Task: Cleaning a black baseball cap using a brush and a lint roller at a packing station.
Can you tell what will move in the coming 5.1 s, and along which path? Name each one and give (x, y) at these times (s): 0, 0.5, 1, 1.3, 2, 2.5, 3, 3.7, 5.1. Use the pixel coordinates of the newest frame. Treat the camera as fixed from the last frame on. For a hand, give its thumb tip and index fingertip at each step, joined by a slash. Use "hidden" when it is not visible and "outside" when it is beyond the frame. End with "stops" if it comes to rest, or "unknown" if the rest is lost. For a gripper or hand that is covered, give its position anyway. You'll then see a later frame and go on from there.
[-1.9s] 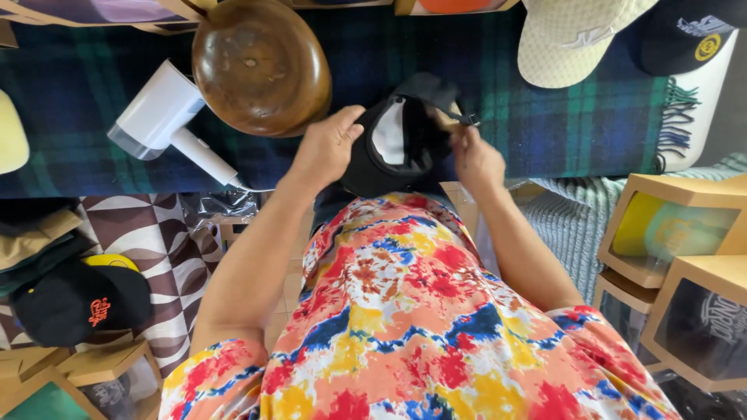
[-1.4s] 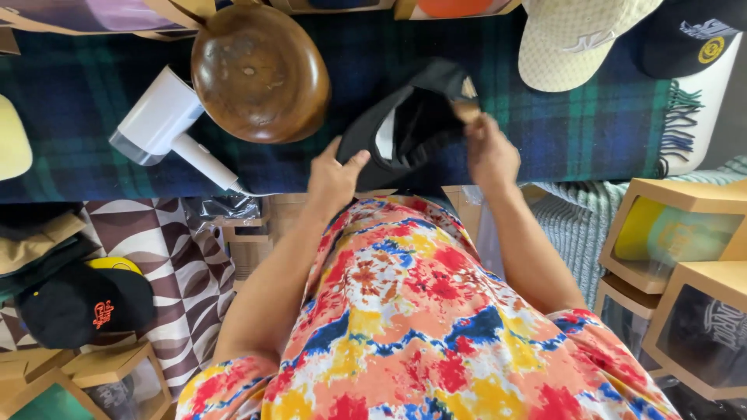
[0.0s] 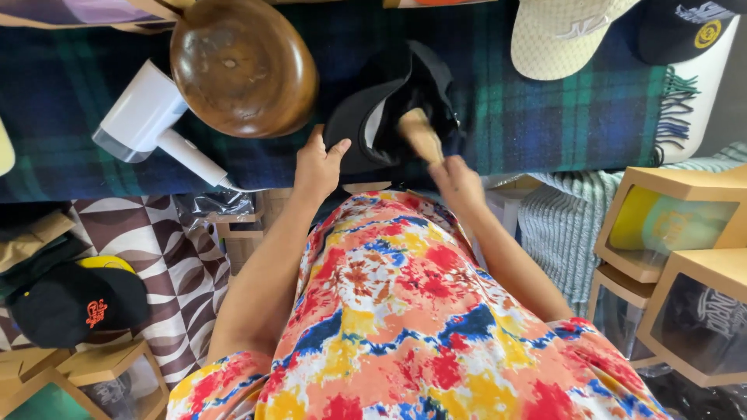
black baseball cap with orange logo: (394, 108) (398, 104) (395, 124) (398, 120) (389, 111) (396, 102) (389, 110) (410, 101) (426, 90)
wooden hand brush: (423, 138) (395, 144) (440, 120) (430, 128) (441, 104) (387, 150) (449, 110) (438, 118) (423, 115)
left hand: (348, 139)/(333, 130) (350, 132)/(330, 118) (343, 144)/(329, 131) (347, 139)/(334, 130) (342, 142)/(329, 139) (348, 139)/(335, 130) (339, 140)/(325, 132) (384, 74)/(370, 35) (400, 73)/(396, 73)
right hand: (431, 166)/(442, 170) (405, 171)/(417, 171) (447, 145)/(457, 151) (438, 157)/(451, 165) (441, 128)/(454, 135) (400, 178)/(414, 172) (450, 137)/(462, 144) (446, 150)/(460, 159) (433, 141)/(448, 151)

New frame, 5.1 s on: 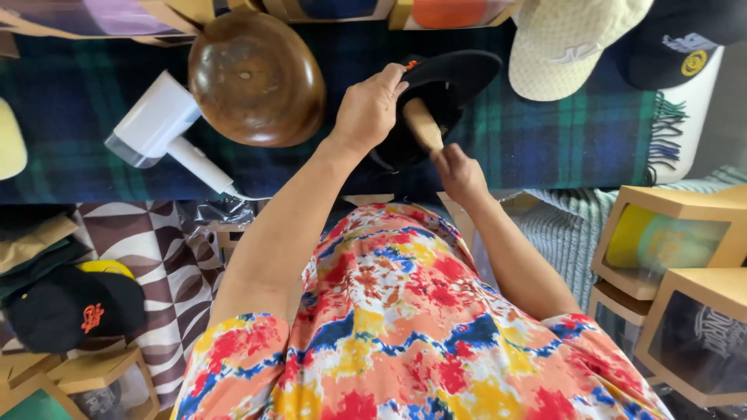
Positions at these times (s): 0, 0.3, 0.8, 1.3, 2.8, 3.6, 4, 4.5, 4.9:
black baseball cap with orange logo: (430, 103) (422, 111) (434, 109) (435, 107) (426, 105) (430, 114) (426, 118) (422, 109) (424, 112)
wooden hand brush: (425, 127) (429, 124) (414, 161) (406, 162) (424, 140) (442, 139) (433, 136) (415, 139) (411, 185)
left hand: (405, 85)/(401, 85) (399, 96)/(402, 95) (414, 93)/(413, 88) (408, 86)/(414, 72) (406, 88)/(403, 87) (405, 92)/(409, 87) (404, 100)/(405, 89) (400, 88)/(398, 83) (399, 89)/(394, 87)
right hand: (435, 153)/(448, 163) (436, 149)/(448, 157) (433, 185)/(446, 185) (424, 184)/(440, 182) (440, 166)/(457, 173) (460, 161)/(475, 168) (454, 164)/(466, 165) (434, 164)/(447, 166) (430, 202)/(436, 198)

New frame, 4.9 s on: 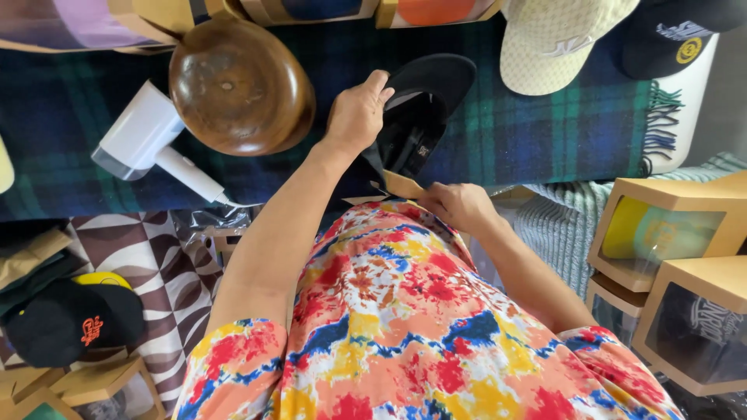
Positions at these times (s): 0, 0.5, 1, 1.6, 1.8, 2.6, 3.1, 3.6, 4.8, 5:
black baseball cap with orange logo: (416, 114) (415, 119) (414, 120) (413, 116) (414, 109) (410, 109) (396, 119) (395, 132) (415, 124) (416, 114)
wooden hand brush: (405, 187) (412, 129) (410, 137) (400, 166) (410, 174) (411, 132) (393, 150) (433, 121) (433, 129) (400, 146)
left hand: (389, 92)/(384, 90) (393, 96)/(390, 91) (388, 95)/(389, 86) (390, 91)/(387, 79) (380, 80)/(379, 72) (371, 168)/(359, 154) (359, 166)/(350, 158) (349, 174)/(342, 164) (380, 160)/(375, 155) (377, 154)/(370, 150)
right hand: (425, 203)/(431, 199) (426, 156)/(442, 161) (424, 162)/(440, 169) (422, 186)/(432, 181) (429, 194)/(437, 191) (423, 162)/(429, 166) (407, 176)/(420, 175) (437, 152)/(451, 161) (447, 158)/(455, 153) (420, 167)/(420, 153)

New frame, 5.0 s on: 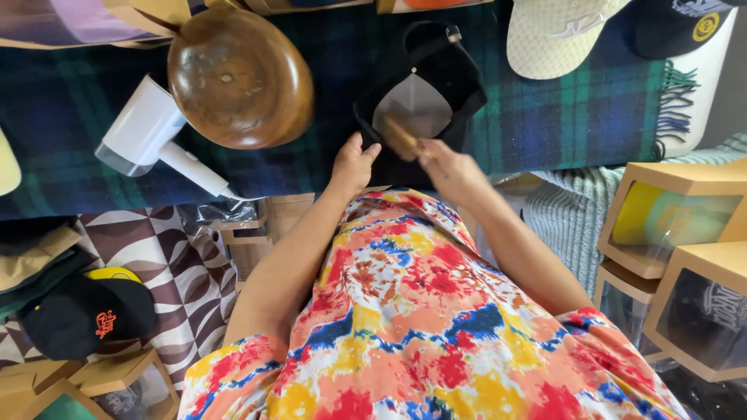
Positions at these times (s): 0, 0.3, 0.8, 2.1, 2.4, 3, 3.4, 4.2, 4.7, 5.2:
black baseball cap with orange logo: (418, 105) (422, 111) (418, 125) (411, 129) (422, 130) (410, 136) (408, 136) (407, 129) (406, 126) (398, 129)
wooden hand brush: (403, 139) (399, 137) (435, 130) (413, 122) (439, 124) (432, 121) (444, 103) (442, 112) (420, 143) (431, 125)
left hand: (380, 147)/(373, 144) (382, 149)/(377, 145) (374, 159)/(369, 155) (375, 156)/(361, 145) (375, 155)/(369, 149) (362, 148)/(356, 134) (361, 134)/(358, 120) (360, 168)/(345, 155) (361, 144)/(352, 132) (363, 141)/(358, 121)
right hand: (424, 159)/(424, 145) (415, 168)/(413, 147) (444, 157)/(446, 140) (414, 147)/(412, 136) (448, 150)/(451, 126) (450, 145)/(450, 128) (453, 135)/(453, 115) (442, 140)/(452, 141) (444, 176)/(447, 174) (441, 161)/(448, 155)

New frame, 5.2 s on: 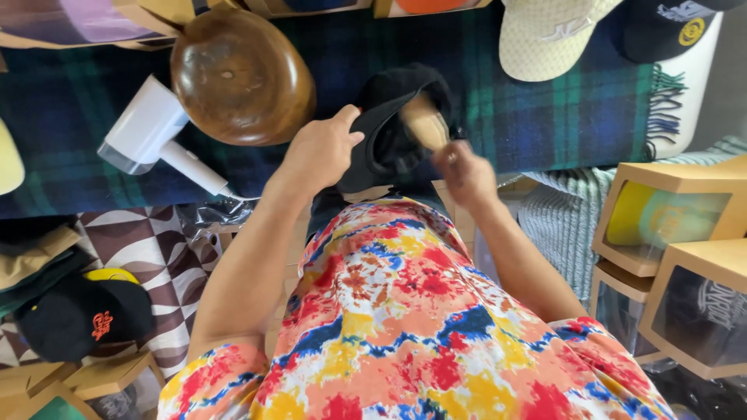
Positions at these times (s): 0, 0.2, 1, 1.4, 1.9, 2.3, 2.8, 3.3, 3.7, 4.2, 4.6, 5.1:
black baseball cap with orange logo: (394, 126) (387, 135) (396, 125) (401, 122) (399, 78) (411, 95) (415, 119) (406, 110) (413, 113) (411, 128) (414, 123) (419, 120)
wooden hand brush: (427, 125) (432, 123) (443, 127) (447, 146) (387, 114) (394, 177) (425, 136) (457, 100) (387, 122) (450, 43) (469, 43) (386, 123)
left hand: (360, 137)/(356, 118) (345, 134)/(342, 112) (354, 141)/(343, 134) (367, 128)/(360, 98) (356, 81)/(352, 72) (372, 86)/(369, 78) (384, 97)/(381, 95) (376, 133)/(367, 122) (376, 147)/(370, 131) (378, 159)/(372, 142) stops
right hand: (438, 160)/(444, 154) (439, 148)/(454, 149) (444, 157)/(457, 161) (463, 177)/(472, 175) (403, 138)/(419, 134) (424, 186)/(435, 181) (450, 168)/(454, 166) (450, 145)/(453, 146) (425, 97)/(427, 114) (456, 71)/(450, 90) (470, 71)/(461, 92) (490, 70)/(480, 92)

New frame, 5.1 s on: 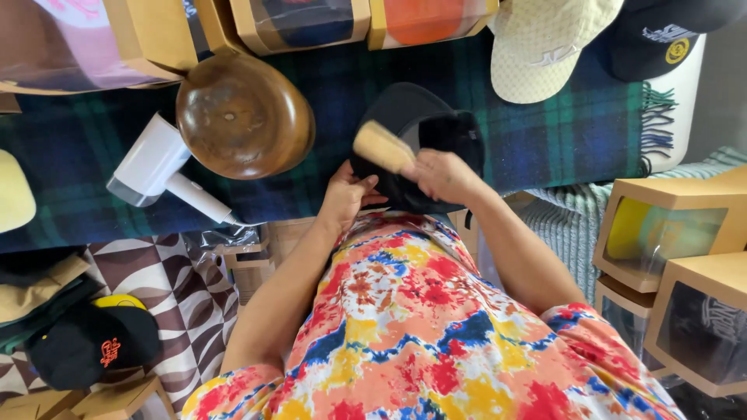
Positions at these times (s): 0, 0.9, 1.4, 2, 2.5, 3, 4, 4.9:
black baseball cap with orange logo: (419, 145) (414, 145) (398, 107) (414, 116) (393, 134) (391, 141) (276, 149) (317, 149)
wooden hand brush: (386, 149) (416, 154) (437, 164) (414, 164) (502, 105) (485, 121) (444, 159) (444, 159)
left hand: (376, 178)/(371, 165) (371, 183)/(357, 159) (353, 148)/(346, 137) (373, 173)/(352, 150) (348, 187)/(337, 168) (347, 214)/(333, 196) (209, 148)/(215, 129) (276, 193)/(260, 176)
right hand: (486, 98)/(477, 118) (434, 175)/(444, 190) (448, 198)/(457, 205) (438, 181)/(450, 194) (489, 132)/(488, 144) (473, 115)/(442, 106) (299, 83)/(286, 69) (362, 169)/(365, 153)

